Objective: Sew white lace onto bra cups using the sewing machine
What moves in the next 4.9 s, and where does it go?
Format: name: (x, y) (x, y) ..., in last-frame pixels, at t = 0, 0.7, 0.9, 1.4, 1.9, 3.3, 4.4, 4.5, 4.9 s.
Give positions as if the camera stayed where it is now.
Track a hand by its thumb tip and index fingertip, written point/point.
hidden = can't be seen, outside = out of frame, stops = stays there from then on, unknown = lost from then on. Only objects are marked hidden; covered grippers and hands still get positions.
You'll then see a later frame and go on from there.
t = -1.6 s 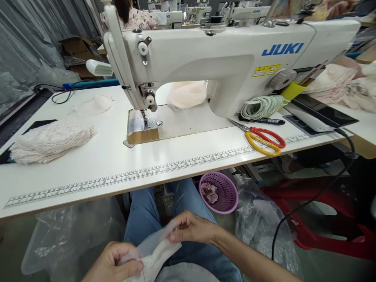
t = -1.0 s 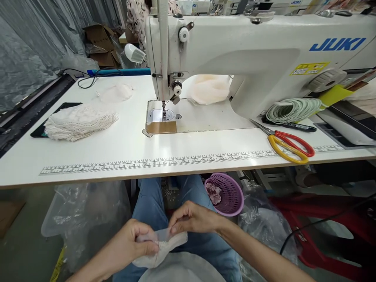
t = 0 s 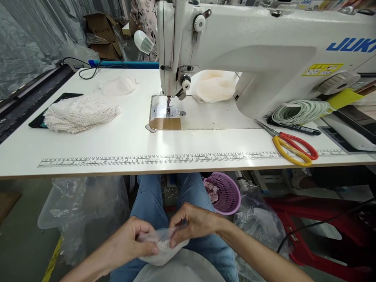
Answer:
sheer white bra cup with lace trim: (163, 245) (162, 243) (163, 243) (163, 240) (162, 241) (180, 198) (182, 229) (186, 228) (186, 226)
white patterned lace piece: hidden hidden hidden hidden hidden (76, 151) (112, 125) stops
left hand: (162, 248)/(152, 254) (157, 248)/(158, 245) (157, 250)/(156, 245) (155, 240)/(153, 239) (157, 249)/(162, 247) (80, 91)/(85, 110) (187, 216)/(178, 224) (191, 215)/(181, 225) (199, 213)/(181, 224)
right hand: (173, 248)/(169, 244) (185, 249)/(176, 243) (188, 247)/(176, 243) (185, 242)/(177, 238) (180, 245)/(176, 243) (193, 189)/(189, 196) (193, 216)/(191, 220) (199, 216)/(198, 220) (216, 219)/(208, 217)

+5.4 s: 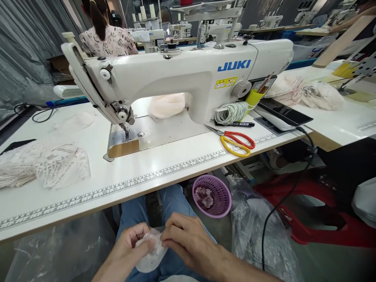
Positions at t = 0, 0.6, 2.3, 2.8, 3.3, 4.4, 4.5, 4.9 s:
sheer white bra cup with lace trim: (150, 249) (152, 245) hidden (161, 252) hidden (146, 279) (145, 281) (149, 276)
right hand: (165, 242)/(163, 244) (188, 218)/(189, 224) (186, 219)/(187, 227) (175, 250)/(171, 251) (196, 223)/(192, 222) (155, 279)/(157, 278) (156, 280)/(157, 277) (159, 279)/(159, 275)

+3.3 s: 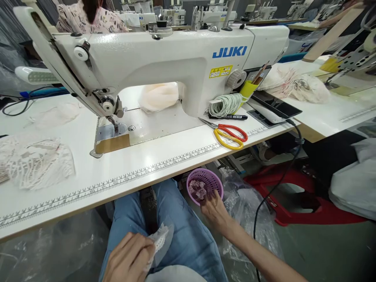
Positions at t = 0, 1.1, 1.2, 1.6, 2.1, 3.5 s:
sheer white bra cup with lace trim: hidden (139, 275) (138, 277) (142, 273) (114, 246) (108, 134)
right hand: (190, 216)/(187, 215) (148, 276)/(151, 273) (150, 277)/(151, 272) (152, 276)/(152, 270) (132, 235)/(120, 233) (118, 133)/(116, 133)

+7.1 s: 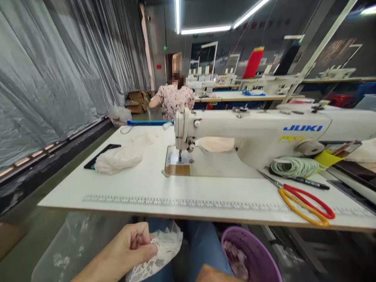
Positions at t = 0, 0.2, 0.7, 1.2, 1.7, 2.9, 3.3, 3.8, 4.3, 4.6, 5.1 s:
sheer white bra cup with lace trim: (159, 251) outside outside outside outside outside outside outside outside outside outside
left hand: (160, 243)/(142, 249) (169, 278)/(168, 273) outside outside outside outside outside outside outside outside outside

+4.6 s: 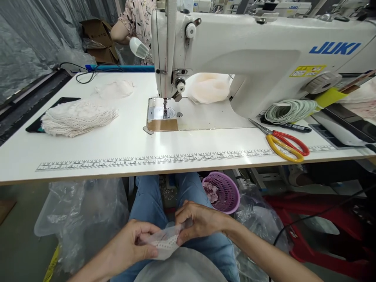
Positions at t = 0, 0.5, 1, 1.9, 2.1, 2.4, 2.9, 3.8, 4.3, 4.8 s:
sheer white bra cup with lace trim: (162, 242) (165, 245) (161, 241) (159, 242) (163, 244) (164, 243) (162, 241) (165, 238) (162, 247) (161, 253)
left hand: (164, 254)/(166, 246) (161, 252)/(167, 244) (160, 246)/(164, 240) (164, 253)/(164, 246) (169, 248)/(166, 251) (168, 248)/(164, 252) (169, 243)/(165, 248) (162, 236)/(163, 244) (166, 252)/(165, 253) (163, 242)/(160, 256)
right hand: (177, 252)/(178, 242) (175, 261)/(176, 244) (170, 254)/(172, 243) (167, 264)/(173, 247) (174, 264)/(175, 245) (175, 264)/(181, 247) (172, 257)/(175, 242) (172, 246)/(175, 242) (171, 261)/(174, 252) (177, 250)/(180, 244)

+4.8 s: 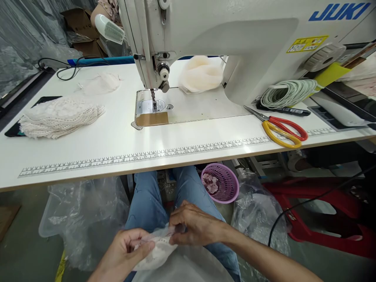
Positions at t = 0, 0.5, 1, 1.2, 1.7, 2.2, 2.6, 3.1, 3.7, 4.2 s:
sheer white bra cup with lace trim: (156, 248) (146, 208) (163, 220) (157, 228) (159, 234) (155, 239) (158, 239) (154, 245) stops
left hand: (156, 239)/(155, 251) (142, 206)/(142, 203) unknown
right hand: (172, 244)/(175, 238) (141, 224)/(140, 214) (165, 215)/(165, 210) (168, 221)/(169, 219) (166, 237)/(164, 227) (161, 241)/(163, 231) (165, 232)/(166, 229) (165, 233)/(167, 230) (161, 240)/(163, 234) (159, 254)/(160, 241)

